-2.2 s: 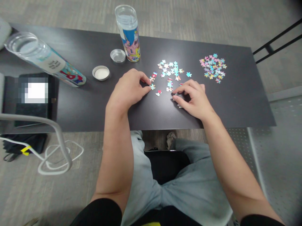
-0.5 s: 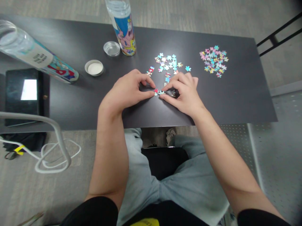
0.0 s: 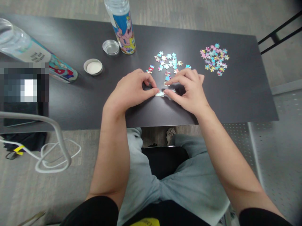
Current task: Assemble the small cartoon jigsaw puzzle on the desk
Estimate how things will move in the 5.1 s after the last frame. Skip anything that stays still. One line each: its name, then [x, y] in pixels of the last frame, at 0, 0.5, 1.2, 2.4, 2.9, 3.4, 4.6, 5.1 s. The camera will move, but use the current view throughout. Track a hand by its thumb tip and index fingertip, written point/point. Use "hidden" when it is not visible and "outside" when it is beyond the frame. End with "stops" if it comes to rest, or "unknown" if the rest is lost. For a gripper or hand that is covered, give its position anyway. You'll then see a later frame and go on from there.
white multicolored puzzle piece: [173, 91] [171, 93] [189, 83] stops
cream puzzle piece: [180, 63] [180, 63] [180, 63] [180, 63] [180, 62] [186, 72] [173, 100] [173, 99]
left hand: [157, 93]/[155, 90] [159, 94]/[157, 89] [162, 92]/[156, 89] [157, 87]/[153, 84] [160, 85]/[154, 80] [162, 100]/[156, 85] [171, 101]/[162, 86] [171, 100]/[162, 85]
right hand: [162, 91]/[165, 87] [169, 94]/[171, 92] [179, 84]/[179, 84] [183, 61]/[179, 60] [178, 67]/[180, 65] [182, 74]/[182, 72] [169, 100]/[173, 99] [172, 90]/[177, 93]

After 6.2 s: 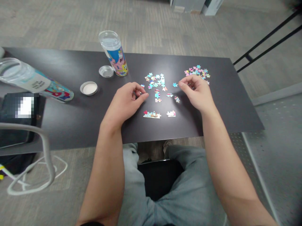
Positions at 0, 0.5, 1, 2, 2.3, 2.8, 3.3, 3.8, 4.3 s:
dark blue puzzle piece: [156, 85] [156, 85] [156, 85] [156, 85] [156, 85] [154, 88] [153, 90] stops
turquoise and purple puzzle piece: [151, 86] [151, 86] [151, 86] [151, 86] [151, 86] [151, 86] [150, 94] stops
left hand: [146, 97]/[144, 96] [144, 95]/[143, 95] [146, 96]/[144, 96] [142, 93]/[143, 89] [143, 94]/[143, 90] [143, 95]/[144, 90] [143, 96]/[143, 89] [143, 96]/[142, 88] [143, 96]/[141, 88]
right hand: [177, 84]/[179, 86] [182, 81]/[181, 79] [169, 85]/[177, 86] [165, 87]/[162, 83] [167, 85]/[166, 83] [157, 89]/[154, 81] [156, 94]/[152, 89] [154, 93]/[152, 91] [154, 94]/[157, 92]

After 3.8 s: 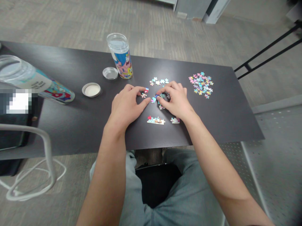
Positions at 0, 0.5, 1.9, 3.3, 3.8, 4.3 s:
dark blue puzzle piece: [157, 96] [158, 96] [147, 121] [147, 120] hidden hidden
turquoise puzzle piece: hidden hidden [162, 102] [162, 102] [162, 101] [155, 100]
left hand: [147, 100]/[146, 91] [147, 100]/[146, 91] [151, 119]/[146, 121] [152, 113]/[144, 116] [161, 106]/[163, 98] [161, 103]/[160, 104]
right hand: [158, 98]/[156, 96] [158, 98]/[161, 97] [177, 89]/[178, 88] [169, 97]/[169, 95] [175, 91]/[175, 90] [179, 88]/[181, 87]

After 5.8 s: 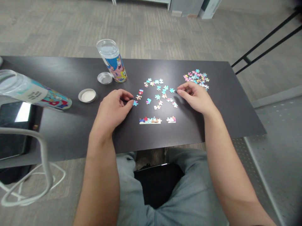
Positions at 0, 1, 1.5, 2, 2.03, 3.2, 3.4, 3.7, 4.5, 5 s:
turquoise and purple puzzle piece: [149, 101] [149, 101] [150, 100] [153, 100] [153, 100] [152, 97] stops
turquoise puzzle piece: [135, 104] [146, 103] [147, 102] [150, 102] [150, 102] [144, 99] stops
left hand: [134, 103]/[132, 100] [146, 101]/[140, 99] [153, 103]/[146, 101] [155, 103]/[148, 100] [155, 103]/[148, 100] [149, 98]/[148, 99] [147, 97]/[147, 98] [148, 97]/[147, 98] [151, 99]/[148, 100] [152, 99]/[147, 100]
right hand: [173, 92]/[177, 92] [159, 98]/[161, 96] [156, 100]/[157, 96] [156, 100]/[157, 96] [156, 100]/[157, 96] [156, 99]/[157, 97] [156, 99]/[156, 97] [156, 99]/[156, 97] [200, 79]/[201, 74] [203, 81]/[203, 74]

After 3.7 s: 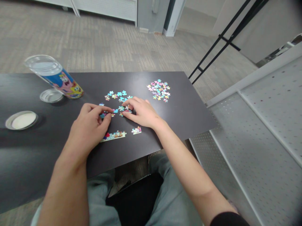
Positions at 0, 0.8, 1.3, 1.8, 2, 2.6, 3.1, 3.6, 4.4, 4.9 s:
right hand: [121, 113]/[122, 110] [164, 88]/[166, 84] [167, 90]/[167, 84] [168, 93]/[173, 83] [164, 94]/[165, 86] [162, 99]/[167, 89] [159, 104]/[163, 93] [157, 103]/[165, 91] [152, 102]/[164, 89] [157, 102]/[175, 92]

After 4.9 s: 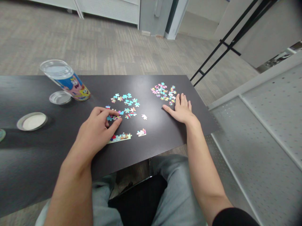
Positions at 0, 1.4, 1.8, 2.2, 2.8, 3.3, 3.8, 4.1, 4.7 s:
left hand: [121, 118]/[118, 117] [120, 119]/[119, 117] [120, 119]/[119, 117] [115, 118]/[117, 118] [117, 118]/[116, 117] [117, 117]/[116, 117] [106, 116]/[109, 112] [108, 116]/[110, 109] [114, 119]/[113, 106]
right hand: [161, 105]/[178, 95] [161, 104]/[175, 94] [162, 105]/[176, 94] [163, 106]/[174, 93] [162, 110]/[168, 99] [163, 110]/[172, 98] [154, 115]/[161, 97] [139, 119]/[143, 102] [132, 117]/[140, 101]

